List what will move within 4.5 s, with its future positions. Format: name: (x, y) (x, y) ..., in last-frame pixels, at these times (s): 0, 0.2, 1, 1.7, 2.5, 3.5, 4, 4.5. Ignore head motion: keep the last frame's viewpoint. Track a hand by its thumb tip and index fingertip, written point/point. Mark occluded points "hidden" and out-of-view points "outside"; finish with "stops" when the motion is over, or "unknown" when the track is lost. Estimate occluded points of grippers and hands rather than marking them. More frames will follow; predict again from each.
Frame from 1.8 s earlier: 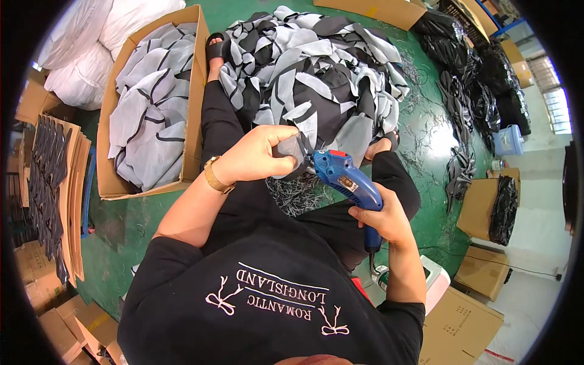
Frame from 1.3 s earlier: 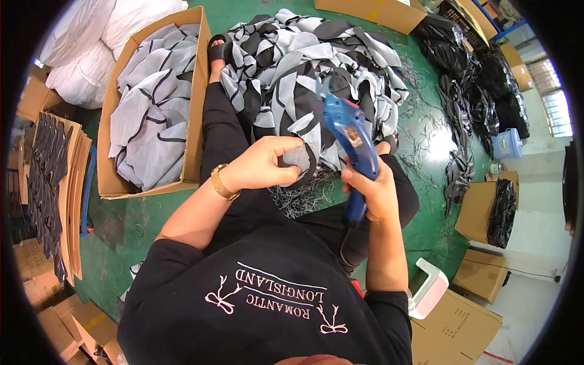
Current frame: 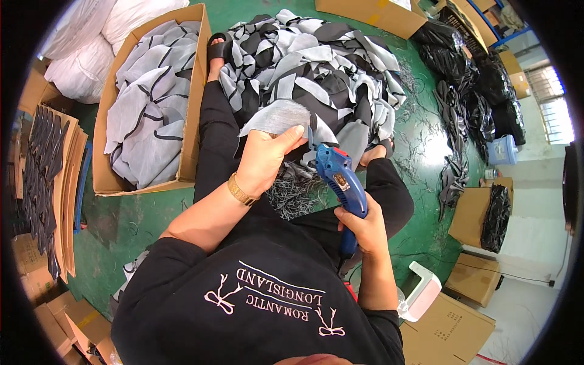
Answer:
blue electric scissors: (343, 182) (342, 178) (353, 171) (353, 153) (352, 194) (325, 127) (357, 182) (350, 205)
gray and black fabric piece: (283, 122) (284, 124) (288, 140) (296, 154) (288, 137) (299, 153) (298, 159) (303, 149)
left hand: (298, 127)/(301, 117) (300, 131)/(302, 120) (295, 153)/(303, 144) (297, 144)/(301, 136) (304, 147)/(304, 135) (310, 176)/(316, 157) (303, 146)/(310, 139) (309, 156)/(317, 142)
right hand: (337, 212)/(342, 196) (336, 210)/(340, 194) (349, 207)/(351, 190) (347, 184)/(350, 170) (347, 223)/(352, 205) (316, 169)/(331, 152) (351, 212)/(347, 206) (348, 235)/(343, 224)

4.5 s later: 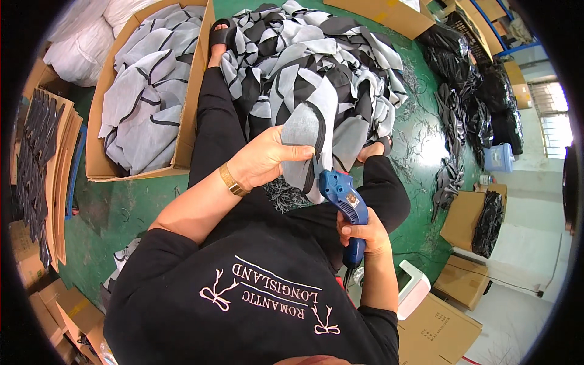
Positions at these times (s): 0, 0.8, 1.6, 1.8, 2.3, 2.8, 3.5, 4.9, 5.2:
blue electric scissors: (348, 201) (346, 130) (348, 185) (349, 185) (362, 159) (373, 156) (372, 139) (338, 125) (364, 128)
gray and black fabric piece: (306, 141) (315, 167) (298, 161) (295, 165) (295, 168) (247, 120) (139, 146) stops
gray and black fabric piece: (319, 96) (319, 96) (319, 96) (319, 96) (319, 96) (319, 96) (319, 96) (293, 177) (317, 162)
left hand: (311, 149)/(319, 136) (329, 177)/(335, 160) (302, 141)/(308, 137) (300, 148)/(305, 146) (300, 149)/(305, 149) (203, 92)/(205, 87) (285, 111)/(283, 115) (269, 118)/(302, 108) (275, 129)/(311, 142)
right hand: (345, 232)/(340, 220) (331, 167)/(344, 152) (344, 215)/(346, 200) (344, 214)/(347, 201) (353, 196)/(352, 181) (361, 183)/(360, 173) (367, 158)/(363, 155) (328, 161)/(333, 141) (352, 151)/(358, 140)

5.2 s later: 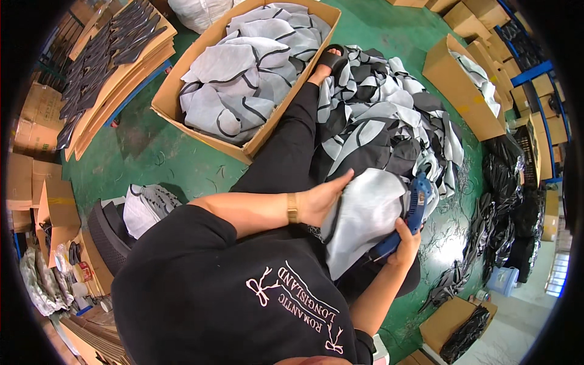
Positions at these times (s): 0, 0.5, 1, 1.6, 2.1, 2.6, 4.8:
blue electric scissors: (416, 206) (390, 195) (394, 200) (373, 233) (376, 234) (383, 230) (401, 194)
gray and black fabric piece: (363, 214) (346, 180) (349, 180) (347, 153) (349, 156) (349, 173) (354, 197)
left hand: (355, 172)/(374, 198) (352, 171)/(363, 172) (362, 178)/(364, 176) (362, 175)/(364, 170) (363, 182)/(364, 175) (357, 195)/(363, 183) (356, 222)/(371, 206)
right hand: (399, 220)/(406, 214) (371, 215)/(380, 206) (374, 222)/(384, 213) (357, 257)/(365, 247) (362, 261)/(369, 248) (365, 257)/(371, 244) (377, 223)/(386, 213)

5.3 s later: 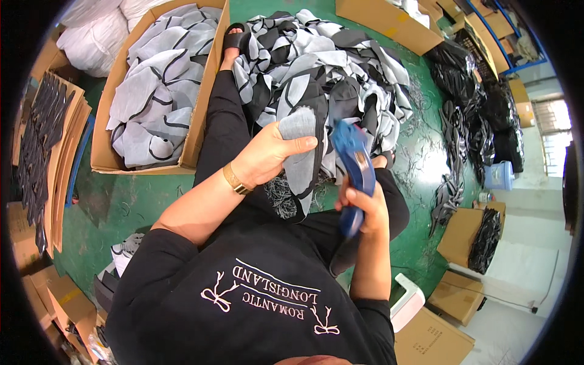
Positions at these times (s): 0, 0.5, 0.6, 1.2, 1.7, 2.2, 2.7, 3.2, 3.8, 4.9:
blue electric scissors: (357, 162) (349, 193) (349, 192) (364, 174) (349, 195) (362, 174) (350, 187) (353, 188) (350, 184) (367, 182)
gray and black fabric piece: (300, 155) (298, 158) (299, 158) (308, 159) (303, 160) (309, 158) (309, 149) (304, 154) (298, 170) (307, 130)
left hand: (314, 141)/(322, 128) (314, 136)/(324, 126) (317, 139)/(325, 129) (319, 149)/(327, 136) (317, 138)/(319, 126) (319, 141)/(324, 133) (312, 132)/(317, 127) (312, 149)/(308, 145) (302, 175)/(298, 168) (311, 128)/(317, 123)
right hand: (348, 193)/(344, 182) (343, 223)/(341, 211) (342, 224)/(340, 211) (355, 209)/(349, 198) (344, 226)/(340, 215) (352, 205)/(348, 194) (343, 215)/(349, 202) (349, 220)/(352, 204) (346, 217)/(348, 200) (355, 210)/(356, 197)

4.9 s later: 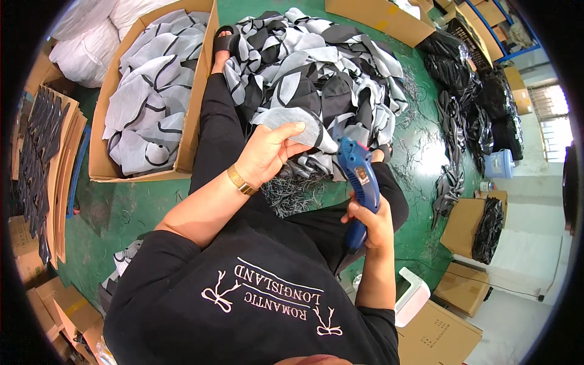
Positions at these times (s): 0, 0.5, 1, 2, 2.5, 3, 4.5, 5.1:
blue electric scissors: (361, 177) (348, 184) (356, 166) (348, 192) (354, 171) (331, 134) (343, 187) (332, 140)
gray and black fabric piece: (297, 128) (288, 126) (297, 134) (287, 132) (296, 149) (300, 153) (304, 139) (302, 177)
left hand: (301, 126)/(307, 120) (303, 130)/(307, 122) (305, 140)/(310, 127) (296, 140)/(303, 129) (300, 162)/(312, 146) (312, 152)/(319, 140) (309, 148)/(315, 135) (313, 150)/(321, 147)
right hand: (351, 205)/(351, 192) (340, 215)/(342, 202) (348, 201)/(349, 188) (341, 225)/(344, 210) (346, 207)/(347, 193) (317, 174)/(329, 157) (338, 220)/(334, 211) (323, 174)/(332, 161)

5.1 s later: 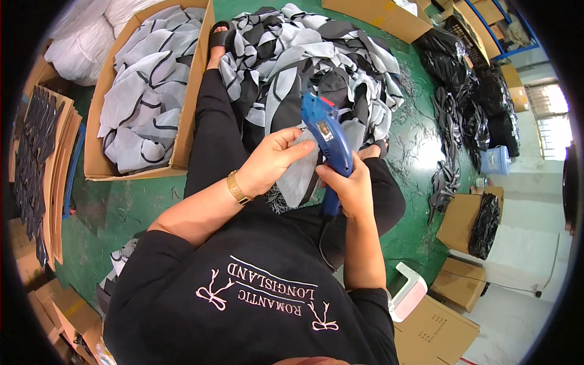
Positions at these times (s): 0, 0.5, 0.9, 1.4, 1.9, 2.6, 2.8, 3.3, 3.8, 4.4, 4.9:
blue electric scissors: (328, 134) (339, 188) (339, 184) (342, 186) (338, 182) (390, 140) (384, 139) (381, 146) (383, 145) (353, 133) (367, 131)
gray and black fabric piece: (298, 172) (296, 141) (294, 153) (292, 161) (282, 179) (136, 107) stops
gray and black fabric piece: (293, 89) (293, 89) (293, 89) (293, 89) (293, 89) (293, 89) (293, 89) (316, 94) (342, 88) (300, 160) (308, 160)
left hand: (310, 145)/(318, 142) (294, 133)/(298, 125) (298, 138)/(302, 129) (297, 149)/(303, 139) (290, 165)/(298, 160) (103, 110)/(96, 104) (212, 98)/(213, 92) (275, 102)/(262, 101) (272, 84)/(279, 77) (330, 131)/(352, 144) (293, 122)/(301, 131)
right hand: (320, 169)/(329, 155) (336, 216)/(339, 204) (335, 215)/(337, 202) (339, 219)/(340, 204) (334, 216)/(335, 200) (379, 163)/(375, 156) (378, 160)/(371, 154) (376, 164)/(368, 159) (374, 163)/(369, 158) (343, 162)/(347, 150) (351, 163)/(359, 149)

